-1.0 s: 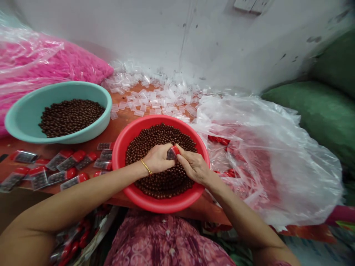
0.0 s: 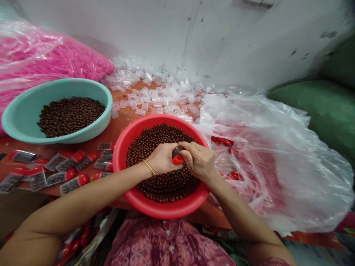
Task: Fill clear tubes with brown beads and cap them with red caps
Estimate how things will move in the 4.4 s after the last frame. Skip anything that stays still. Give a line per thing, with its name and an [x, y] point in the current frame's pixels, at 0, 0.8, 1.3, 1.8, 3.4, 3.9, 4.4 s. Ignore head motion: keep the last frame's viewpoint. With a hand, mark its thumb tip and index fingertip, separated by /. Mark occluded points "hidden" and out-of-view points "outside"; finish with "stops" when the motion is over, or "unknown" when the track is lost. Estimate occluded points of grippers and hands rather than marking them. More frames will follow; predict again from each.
clear plastic tube: [176, 151] [176, 155] [181, 160] [175, 163] hidden hidden hidden
red cap: [178, 159] [180, 151] [185, 159] [179, 163] hidden hidden hidden
bunch of clear plastic tubes: hidden hidden hidden hidden [166, 111] [169, 111] [176, 108]
left hand: [182, 163]/[176, 160] [179, 160]/[177, 159] [180, 166]/[178, 164] [176, 168]/[175, 160] [147, 125]/[148, 106] [163, 117]/[167, 107] [171, 113]/[180, 96]
right hand: [181, 150]/[176, 147] [183, 156]/[175, 141] [184, 147]/[177, 154] [177, 136]/[163, 138] [181, 130]/[181, 109] [167, 117]/[164, 104] [174, 116]/[172, 107]

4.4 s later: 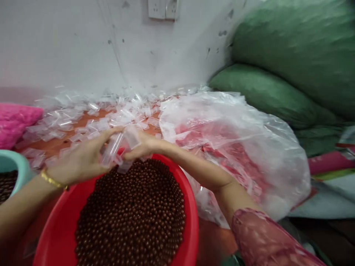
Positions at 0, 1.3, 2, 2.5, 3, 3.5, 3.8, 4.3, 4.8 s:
bunch of clear plastic tubes: [121, 148] [122, 199] stops
clear plastic tube: hidden hidden hidden hidden hidden hidden [151, 195] [153, 208] [160, 192]
red cap: hidden hidden [210, 164] [196, 194] [180, 188] [177, 190] [183, 190] [169, 194] [170, 188]
left hand: [116, 158]/[121, 130] [123, 220]/[136, 202] [119, 231]/[130, 210] [116, 241]/[111, 243] [137, 244]/[137, 243] [157, 198]/[156, 198] [160, 204]/[155, 192] [163, 223]/[158, 202] [164, 195]/[163, 198]

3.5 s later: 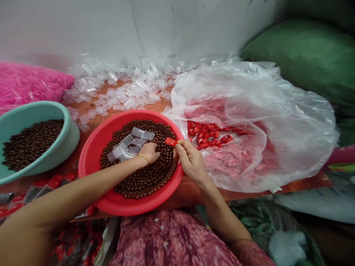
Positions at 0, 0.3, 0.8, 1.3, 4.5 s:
clear plastic tube: hidden [152, 146] [150, 149] [160, 149] hidden
red cap: [171, 142] [176, 142] [162, 140] [165, 138] hidden
left hand: [158, 153]/[157, 154] [157, 153]/[155, 146] [155, 158]/[155, 148] [163, 151]/[161, 153] [127, 166]/[129, 166]
right hand: [177, 146]/[172, 150] [179, 147]/[173, 140] [166, 145]/[161, 137] [167, 142]/[164, 137] [208, 131]/[208, 130]

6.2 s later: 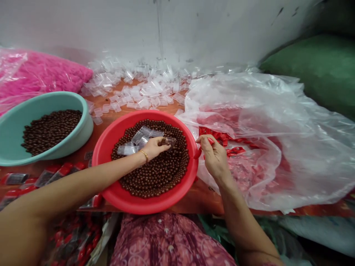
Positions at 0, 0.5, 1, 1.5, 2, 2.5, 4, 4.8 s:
clear plastic tube: [168, 142] [163, 147] [165, 149] [167, 154] [160, 152] [158, 151] [166, 159] [146, 158]
red cap: [210, 142] [180, 138] [173, 145] [172, 145] [168, 143] [165, 147] [170, 156] [152, 156]
red cap: [198, 153] [191, 144] [179, 161] [181, 132] [184, 150] [175, 163] hidden hidden
left hand: [171, 146]/[170, 145] [167, 157]/[168, 145] [170, 156]/[171, 147] [172, 161]/[170, 156] [164, 152]/[168, 152] [167, 161]/[167, 152] [169, 169]/[167, 165] [142, 162]/[139, 159]
right hand: [202, 138]/[197, 144] [183, 144]/[185, 138] [177, 147]/[171, 144] [172, 139]/[173, 137] [173, 147]/[167, 139] [171, 159]/[162, 146] [182, 158]/[172, 144] [183, 139]/[172, 127]

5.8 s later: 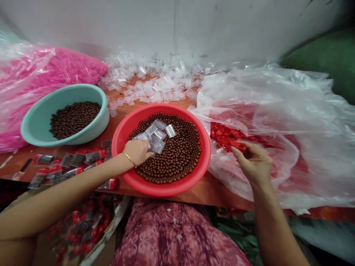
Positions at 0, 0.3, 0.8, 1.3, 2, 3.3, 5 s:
clear plastic tube: [155, 146] [162, 148] [173, 163] [179, 142] [182, 139] [176, 148] hidden
red cap: [239, 146] [224, 151] [202, 143] [219, 154] [198, 128] [180, 145] hidden
left hand: [154, 152]/[146, 148] [160, 158]/[157, 154] [171, 166]/[169, 164] [183, 145]/[180, 148] [185, 145]/[185, 136] [178, 154]/[175, 151] [158, 147]/[161, 149]
right hand: [231, 146]/[234, 142] [217, 152]/[218, 151] [207, 149]/[201, 142] [214, 157]/[212, 153] [205, 135]/[197, 126] [184, 154]/[175, 137] [240, 137]/[243, 136]

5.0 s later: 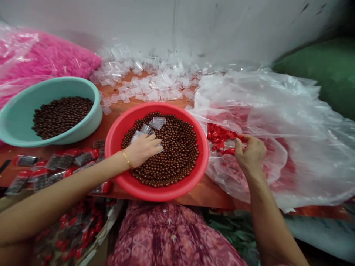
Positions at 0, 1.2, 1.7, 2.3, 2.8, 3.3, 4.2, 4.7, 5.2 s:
clear plastic tube: [158, 147] [172, 135] [173, 139] [172, 137] [170, 137] [170, 138] [174, 155] [161, 148] [75, 168]
red cap: [241, 138] [206, 133] [183, 131] [185, 134] [181, 129] [176, 132] [180, 153] [169, 147] [84, 165]
left hand: [154, 149]/[157, 151] [180, 143]/[176, 133] [180, 149]/[178, 139] [180, 145]/[177, 141] [178, 146]/[175, 140] [176, 146]/[174, 140] [176, 163]/[176, 160] [166, 155]/[161, 155] [82, 163]/[81, 160]
right hand: [236, 139]/[238, 138] [206, 140]/[199, 131] [182, 137]/[176, 131] [176, 138]/[180, 137] [180, 132]/[180, 137] [182, 139]/[172, 124] [180, 125]/[166, 119] [205, 121]/[182, 114] [224, 146]/[222, 143]

